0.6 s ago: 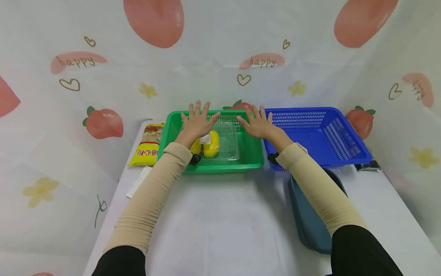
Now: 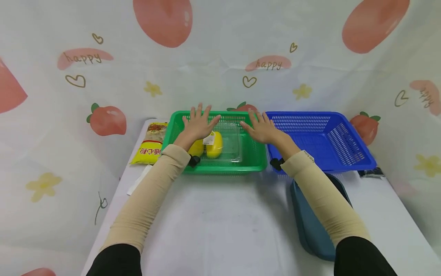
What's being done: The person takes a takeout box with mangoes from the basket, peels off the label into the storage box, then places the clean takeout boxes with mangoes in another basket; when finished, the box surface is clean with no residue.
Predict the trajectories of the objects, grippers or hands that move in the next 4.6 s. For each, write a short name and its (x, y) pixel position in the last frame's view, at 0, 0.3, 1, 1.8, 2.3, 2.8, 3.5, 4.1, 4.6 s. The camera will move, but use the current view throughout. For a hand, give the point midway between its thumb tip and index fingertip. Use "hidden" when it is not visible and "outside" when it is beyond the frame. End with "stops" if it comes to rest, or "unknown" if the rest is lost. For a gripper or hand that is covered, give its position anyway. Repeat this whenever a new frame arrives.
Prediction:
clear takeout box with mangoes: (216, 143) (216, 143) (216, 143) (214, 143) (226, 139) (233, 163) (230, 215) (227, 209) (226, 208)
white and yellow label sticker: (209, 139) (209, 139) (209, 139) (211, 138) (226, 133) (235, 157) (230, 208) (226, 204) (226, 204)
right hand: (244, 115) (236, 131) (233, 140) (241, 132) (260, 134) (275, 160) (269, 206) (261, 210) (260, 209)

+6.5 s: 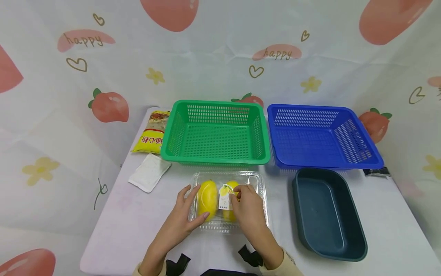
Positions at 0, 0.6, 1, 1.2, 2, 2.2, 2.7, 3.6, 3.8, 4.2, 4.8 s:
right hand: (230, 196) (222, 189) (220, 189) (220, 189) (220, 189) (220, 189) (220, 188) (223, 187) (223, 187) (223, 190) (222, 192)

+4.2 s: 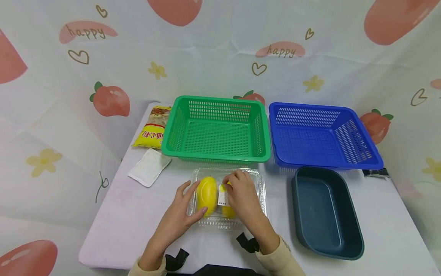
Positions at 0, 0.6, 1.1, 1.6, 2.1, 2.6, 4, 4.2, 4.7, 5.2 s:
white and yellow label sticker: (224, 195) (223, 197) (225, 198) (227, 204) (286, 192) (315, 201) (314, 206) stops
right hand: (223, 186) (222, 189) (223, 193) (229, 197) (288, 184) (318, 192) (330, 173) (345, 159) (358, 151) (360, 154)

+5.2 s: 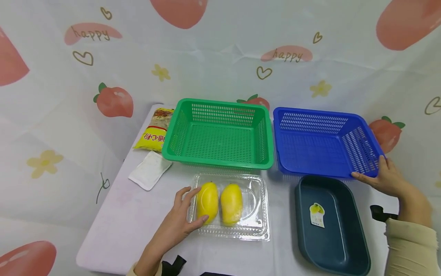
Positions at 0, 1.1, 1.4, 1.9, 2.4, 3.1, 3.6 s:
clear takeout box with mangoes: (229, 206) (240, 215) (258, 201) (298, 150) (322, 135) (325, 142) (324, 145)
left hand: (201, 203) (200, 205) (211, 190) (250, 143) (285, 127) (296, 126) (295, 132)

